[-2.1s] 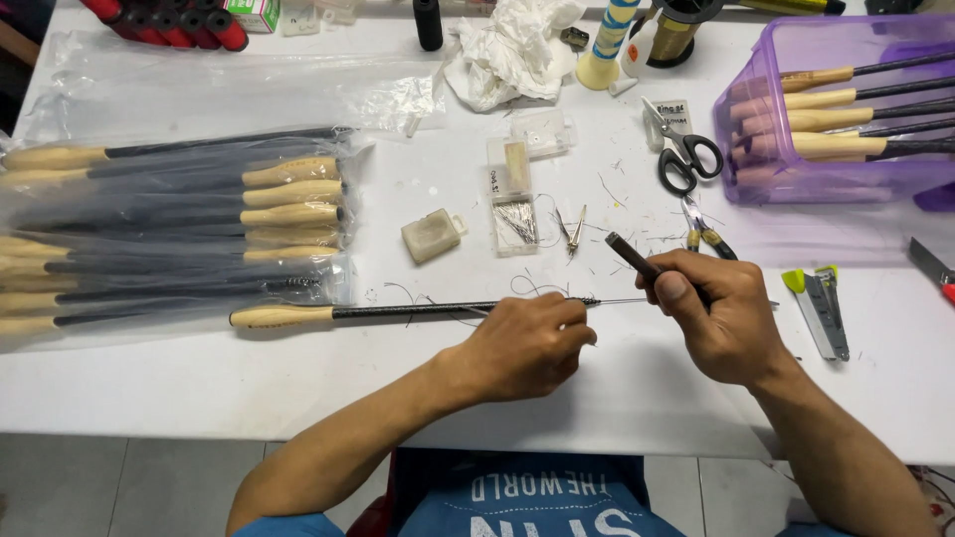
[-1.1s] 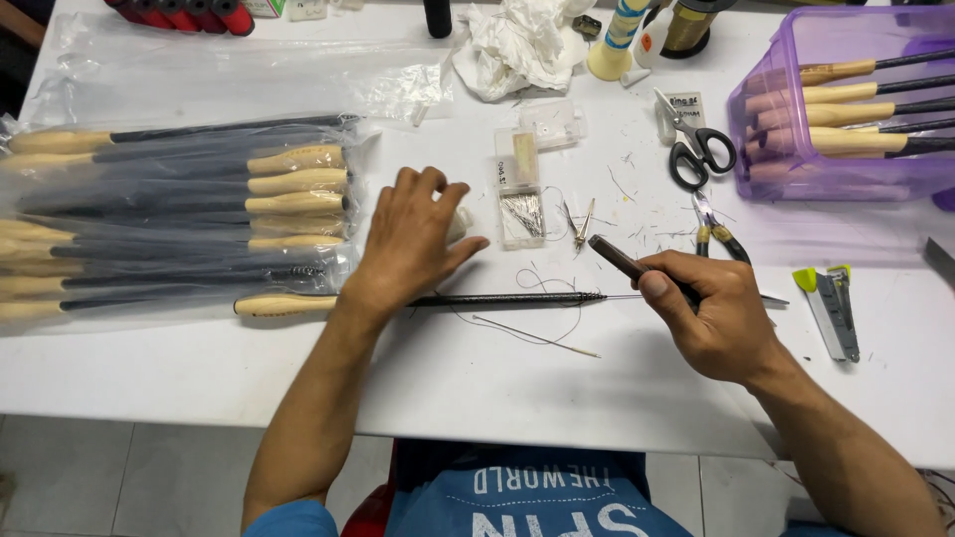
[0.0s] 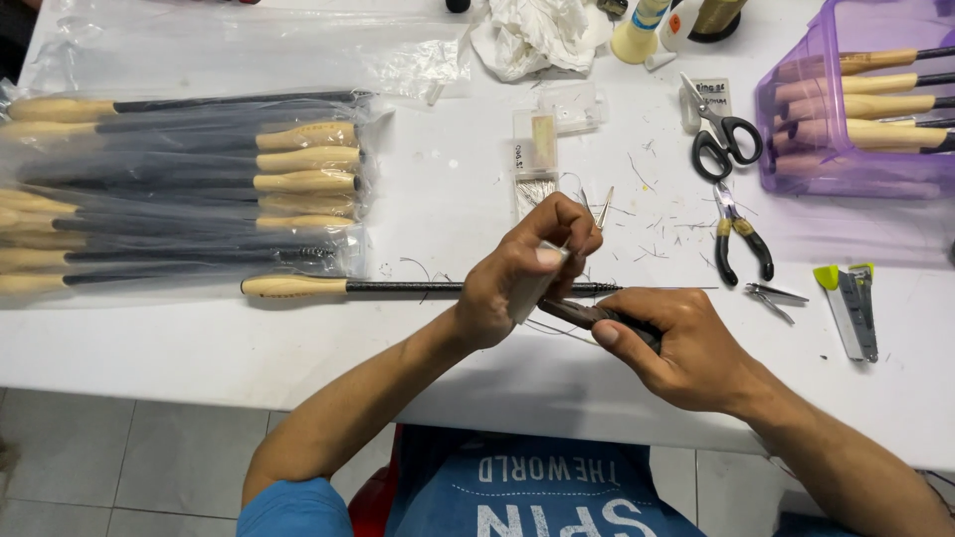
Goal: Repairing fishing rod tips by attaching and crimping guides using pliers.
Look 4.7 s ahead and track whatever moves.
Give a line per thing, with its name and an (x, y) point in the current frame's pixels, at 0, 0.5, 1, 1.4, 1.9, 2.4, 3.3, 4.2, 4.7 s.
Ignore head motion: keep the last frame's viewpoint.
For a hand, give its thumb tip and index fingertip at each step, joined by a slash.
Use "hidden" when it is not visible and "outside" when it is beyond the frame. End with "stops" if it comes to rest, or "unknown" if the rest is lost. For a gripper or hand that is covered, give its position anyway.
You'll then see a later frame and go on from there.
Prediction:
black-handled combination pliers: (600, 319) (601, 289) (641, 263) (636, 272) (632, 281) (651, 270) (644, 273) (632, 296) (627, 300)
small beige plastic case: (534, 283) (549, 228) (485, 218) (442, 210) stops
left hand: (552, 263)/(585, 243) (554, 235)/(562, 209) (486, 183)/(457, 128) (585, 244)/(576, 210) (574, 241)/(583, 230) (581, 247)/(583, 235) (579, 253)/(582, 244) (577, 255)/(583, 253) (574, 264)/(576, 254)
right hand: (595, 319)/(590, 329) (590, 285)/(597, 303) (623, 286)/(672, 264) (613, 287)/(656, 311) (610, 304)/(650, 328) (636, 268)/(671, 302) (634, 276)/(665, 305) (614, 318)/(654, 345) (619, 322)/(640, 359)

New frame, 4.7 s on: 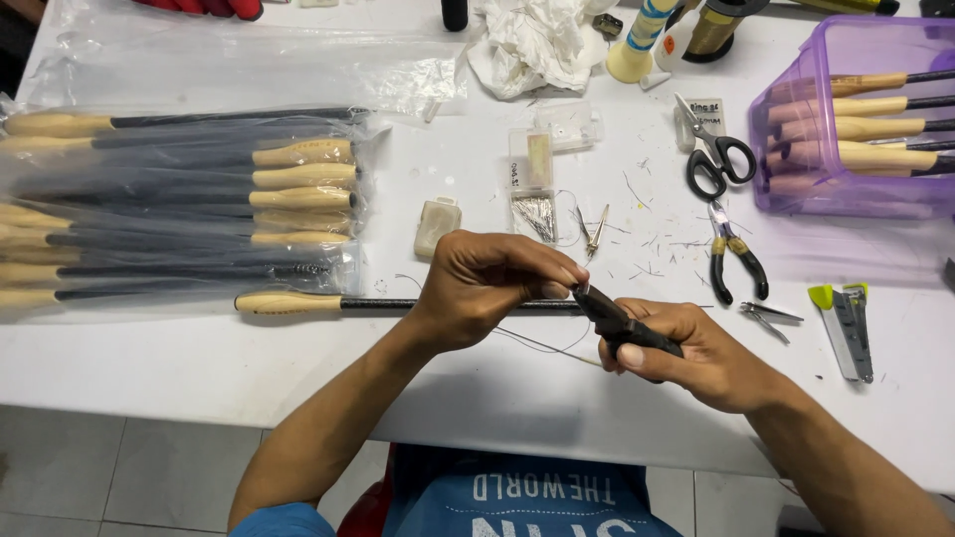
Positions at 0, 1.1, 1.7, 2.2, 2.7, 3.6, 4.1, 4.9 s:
black-handled combination pliers: (624, 324) (642, 280) (651, 267) (680, 241) (675, 247) (675, 247) (679, 238) (735, 229)
left hand: (570, 289)/(572, 279) (480, 191)/(486, 189) (486, 177)/(491, 170) unknown
right hand: (616, 346)/(636, 383) (630, 303)/(651, 339) (634, 288)/(655, 324) (659, 254)/(661, 294) (653, 260)/(654, 293) (651, 260)/(652, 293) (657, 253)/(664, 287) (728, 254)/(747, 240)

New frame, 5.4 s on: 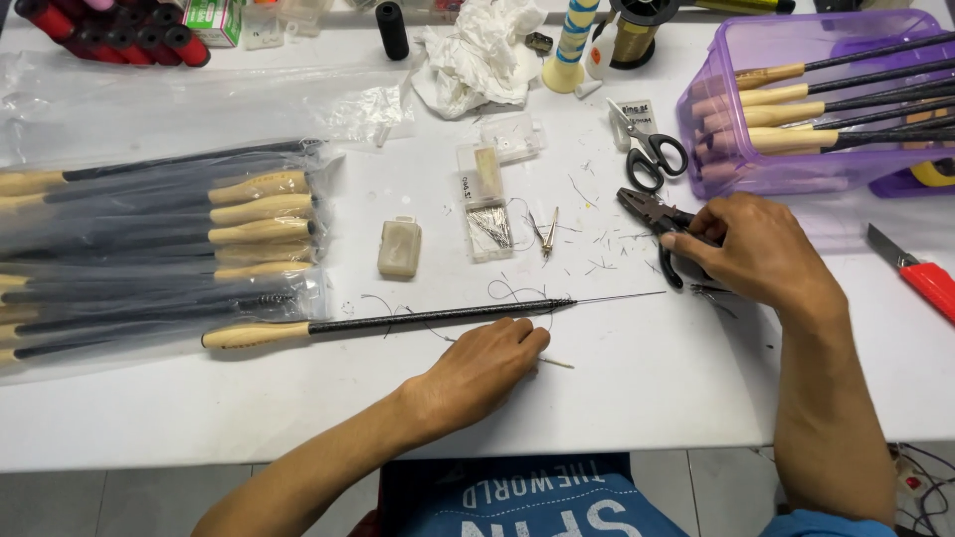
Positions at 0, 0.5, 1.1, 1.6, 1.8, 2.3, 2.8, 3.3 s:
black-handled combination pliers: (675, 222) (690, 236) stops
thin rod tip with black thread: (518, 354) (524, 361) (466, 201) (463, 187) (473, 204) (521, 233) (531, 256) (549, 266)
tiny metal tip guide: hidden hidden hidden (489, 210) (503, 209) (563, 231) (568, 246) (571, 254)
left hand: (522, 360)/(521, 361) (538, 368)/(537, 366) (464, 208)/(467, 200) (461, 193)/(468, 197) (471, 203)/(476, 208) (524, 232)/(533, 220) (532, 260)/(541, 246) (549, 271)/(562, 254)
right hand: (669, 240)/(695, 240) (572, 245)/(572, 240) (497, 234)/(503, 237) (494, 217)/(499, 220) (503, 203)/(505, 210) (576, 239)/(575, 223) (576, 256)/(579, 240) (576, 258)/(588, 255)

